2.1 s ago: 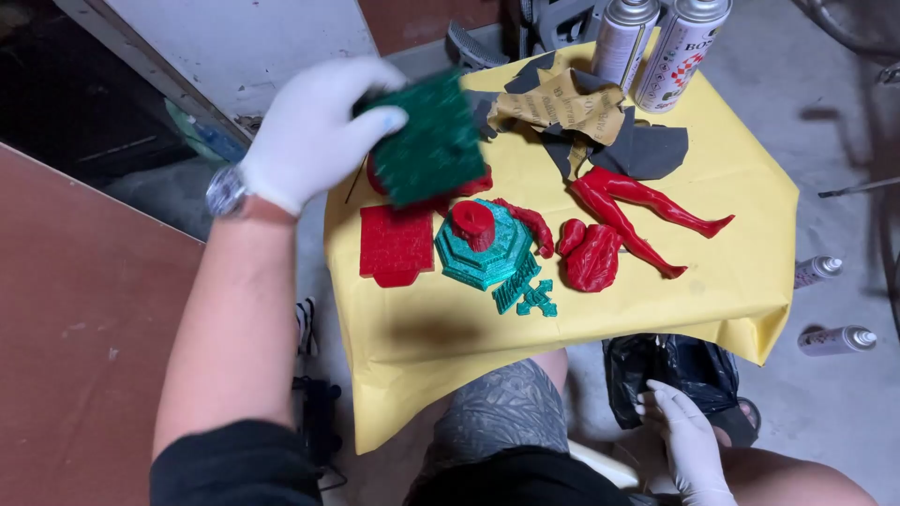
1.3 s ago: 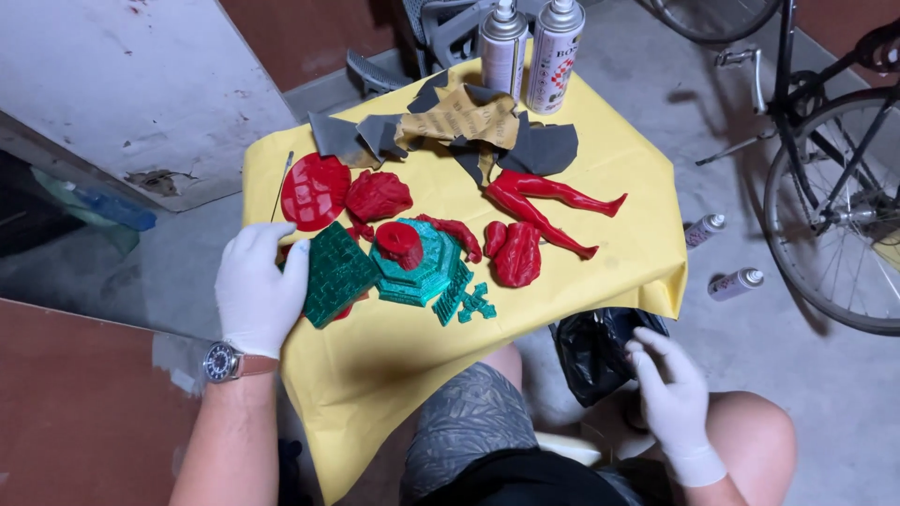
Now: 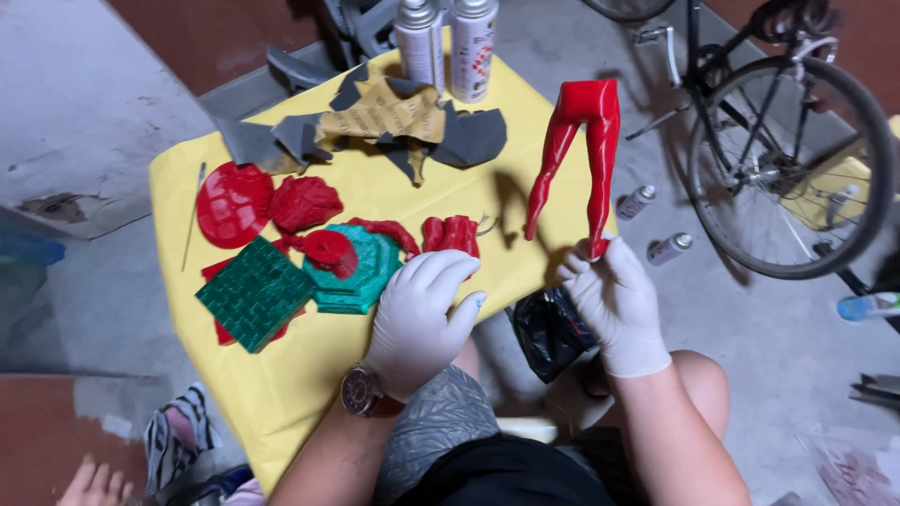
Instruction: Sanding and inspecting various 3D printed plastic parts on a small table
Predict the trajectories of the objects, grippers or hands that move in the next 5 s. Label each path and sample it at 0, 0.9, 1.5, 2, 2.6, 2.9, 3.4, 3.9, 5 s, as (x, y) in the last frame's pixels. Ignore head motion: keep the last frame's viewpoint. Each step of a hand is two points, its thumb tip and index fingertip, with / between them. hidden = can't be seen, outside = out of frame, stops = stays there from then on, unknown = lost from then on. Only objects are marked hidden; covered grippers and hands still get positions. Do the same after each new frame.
red figure legs: (582, 145) (601, 174) (394, 196) (392, 126) (464, 202) (457, 214) (438, 199) (412, 185) (499, 208)
red figure torso: (458, 236) (458, 236) (458, 236) (457, 245) (544, 88) (526, 101) (474, 86) (442, 63) (450, 153)
left hand: (480, 291)/(479, 263) (550, 278)/(530, 225) (404, 258)/(420, 265) (377, 169)/(387, 134) (442, 215)/(451, 229) (436, 215)/(448, 236) (431, 212)/(448, 210) (430, 207)/(446, 195) (438, 243)/(460, 253)
right hand: (613, 236)/(597, 240) (613, 271)/(590, 276) (557, 321)/(558, 304) (465, 265)/(456, 230) (590, 62)/(574, 33) (561, 67)/(536, 40) (501, 43)/(476, 20) (430, 122)/(443, 4) (477, 176)/(449, 121)

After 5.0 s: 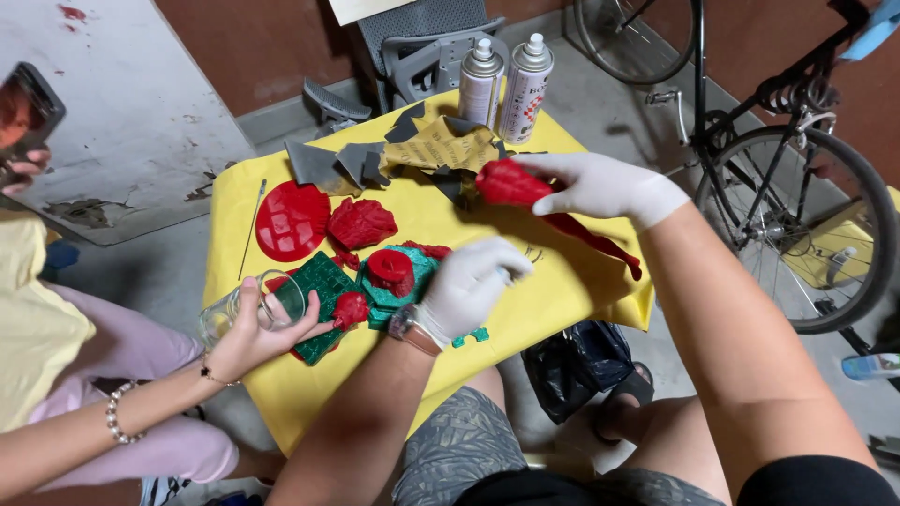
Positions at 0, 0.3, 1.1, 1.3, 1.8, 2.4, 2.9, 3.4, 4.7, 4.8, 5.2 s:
red figure legs: (584, 235) (519, 218) (519, 188) stops
red figure torso: (510, 184) (441, 201) (430, 203) stops
short red figure limb piece: (481, 259) (481, 259) (482, 262) (483, 262) (511, 241) (499, 231) (525, 239) (432, 170) (450, 182) stops
teal lettered nameplate: (446, 325) (446, 325) (446, 325) (446, 325) (446, 325) (446, 325) (446, 325) (446, 325) (446, 325) (446, 325) (465, 310)
left hand: (502, 265)/(526, 276) (524, 303)/(546, 318) (493, 264)/(524, 259) (429, 218)/(449, 209) (515, 253)/(511, 212) (488, 230)/(494, 201) (526, 258)/(511, 226) (559, 339)/(562, 317) (400, 275)/(397, 219) (403, 272)/(397, 215) (474, 336)/(462, 304)
right hand: (535, 207)/(511, 156) (471, 219)/(438, 176) (488, 211)/(481, 195) (495, 276)/(468, 243) (503, 259)/(517, 213) (522, 257)/(532, 220) (523, 249)/(532, 229) (449, 186)/(453, 166) (484, 262)/(488, 245) (467, 322)/(468, 287) (497, 322)/(489, 307)

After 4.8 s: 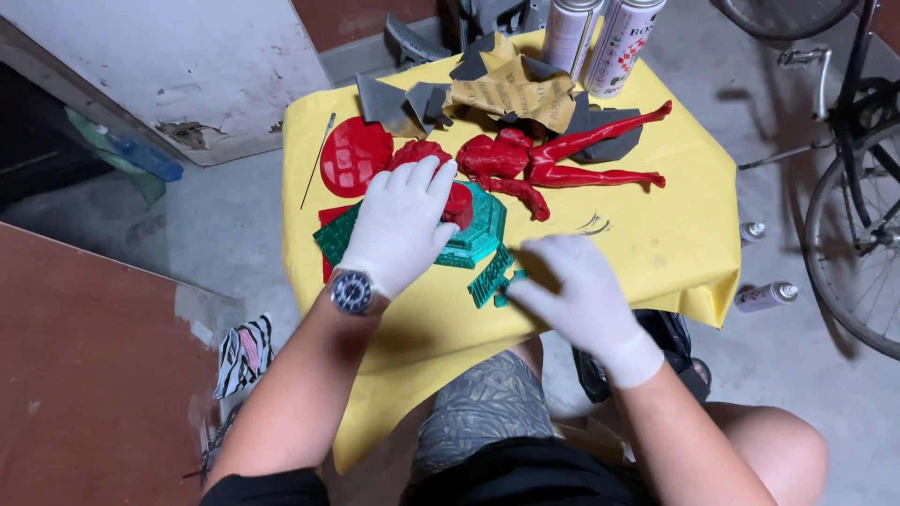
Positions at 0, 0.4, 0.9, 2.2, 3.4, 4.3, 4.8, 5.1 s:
teal lettered nameplate: (489, 277) (508, 274) (547, 260) stops
small teal cross: (509, 287) (529, 287) (575, 255) stops
dark torn 240-grit sandpaper piece: (607, 132) (607, 132) (607, 132) (607, 132) (607, 132) (628, 72) (557, 167) (567, 218)
crumpled tan-backed sandpaper piece: (512, 96) (512, 96) (512, 96) (448, 1) (441, 103) stops
left hand: (451, 226)/(452, 165) (513, 301)/(505, 266) (520, 283)/(521, 260) (377, 26)/(380, 6) (551, 97)/(593, 92) (571, 74)/(575, 84) (521, 180)/(536, 136) (538, 239)/(539, 186)
right hand: (508, 285)/(515, 250) (540, 291)/(535, 274) (594, 295)/(594, 275) (625, 337)/(619, 328) (618, 339)/(612, 336) (610, 341)/(606, 341) (632, 367)/(610, 363) (691, 343)/(660, 303)

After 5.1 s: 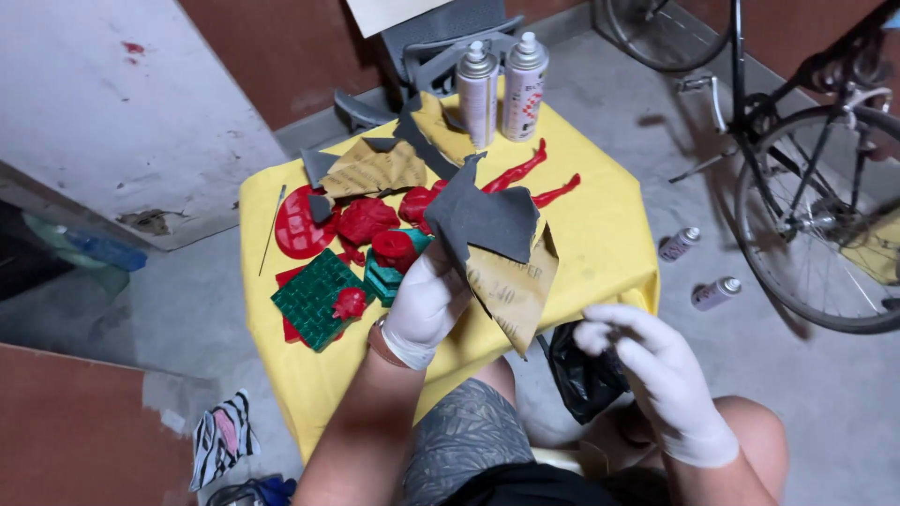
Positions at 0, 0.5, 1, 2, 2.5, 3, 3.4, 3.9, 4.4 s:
dark torn 240-grit sandpaper piece: (495, 250) (625, 244) (605, 189) (526, 141) (525, 159) (515, 159) (521, 173) (543, 133) (528, 166)
crumpled tan-backed sandpaper piece: (373, 169) (373, 169) (373, 169) (381, 165) (326, 92) (394, 95) (396, 101) (413, 94) (466, 81)
left hand: (474, 272)/(469, 226) (501, 284)/(509, 262) (349, 163)/(363, 154) (352, 164)/(352, 157) (290, 106)/(291, 108) (361, 102)/(370, 94) (360, 117)/(377, 101) (366, 108)/(387, 90) (415, 99)/(440, 77)
right hand: (617, 343)/(590, 312) (622, 283)/(628, 287) (644, 231)/(647, 215) (559, 157)/(552, 146) (572, 165)/(561, 163) (558, 173)/(549, 162) (564, 195)/(554, 186) (592, 154)/(586, 146) (567, 174)/(554, 164)

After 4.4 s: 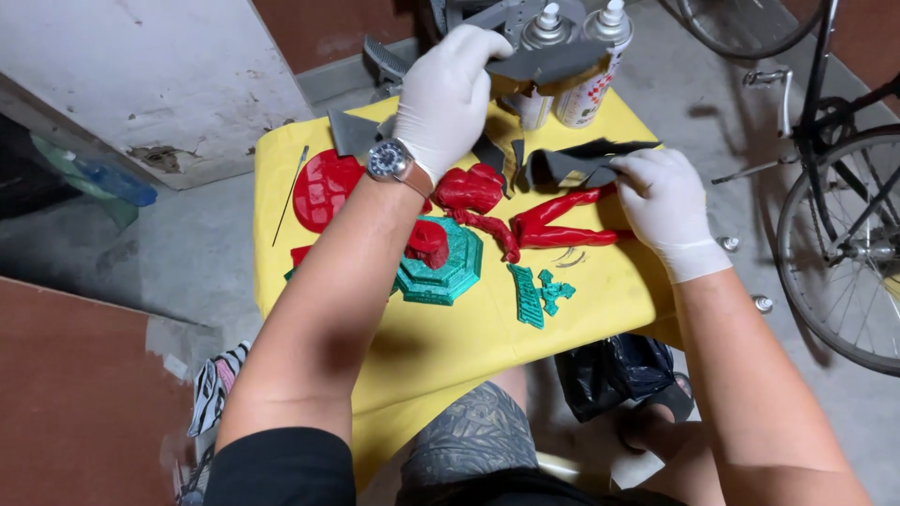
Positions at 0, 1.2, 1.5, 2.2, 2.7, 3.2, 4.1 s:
dark torn 240-grit sandpaper piece: (584, 164) (559, 185) stops
crumpled tan-backed sandpaper piece: (548, 67) (595, 163) stops
large tan-backed sandpaper sheet: (502, 145) (474, 123) (464, 93) (418, 91) (458, 133) (479, 155) (605, 333)
left hand: (471, 74)/(506, 50) (458, 91)/(456, 69) (423, 34)/(433, 28) (341, 94)/(328, 58) (381, 138)/(367, 100) (392, 138)/(380, 98) (548, 265)/(545, 260)
right hand: (624, 178)/(612, 164) (734, 346)/(737, 334) (720, 343)/(722, 331) (697, 266)/(700, 249) (555, 144)/(555, 131) (583, 160)/(579, 163) (677, 318)/(696, 302)

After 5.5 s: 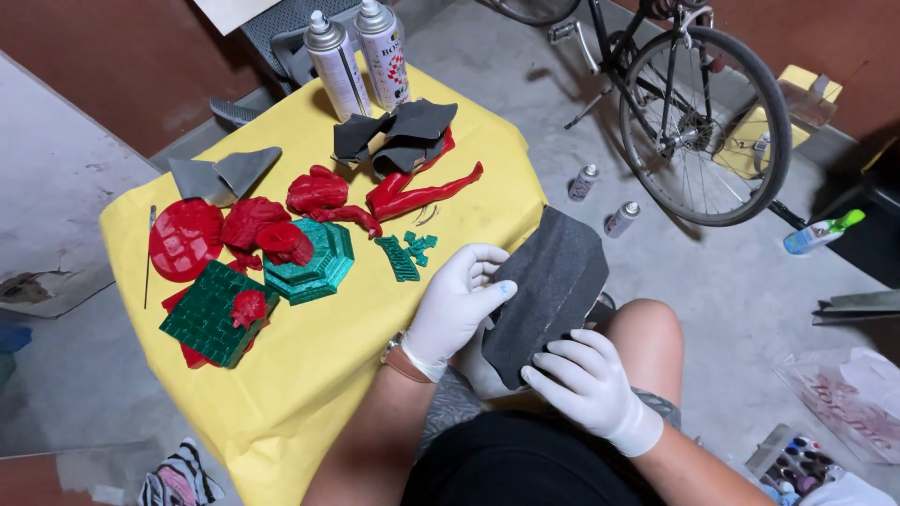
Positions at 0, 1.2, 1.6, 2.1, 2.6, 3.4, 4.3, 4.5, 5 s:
large tan-backed sandpaper sheet: (546, 295) (473, 289) (469, 306) (464, 316) (429, 302) (381, 257) (392, 150) (377, 167) (419, 154)
left hand: (511, 287)/(507, 257) (412, 281)/(410, 250) (417, 286)/(410, 251) (420, 296)/(421, 257) (426, 261)/(425, 255) (382, 196)/(392, 199) (361, 212)/(331, 203) (385, 182)/(371, 169) (422, 192)/(400, 198)
right hand: (541, 369)/(526, 370) (516, 268)/(527, 235) (525, 294)/(539, 233) (493, 279)/(495, 265) (453, 273)/(444, 244) (406, 255)/(419, 256) (471, 140)/(477, 138) (457, 176)/(465, 171) (414, 217)/(412, 208)

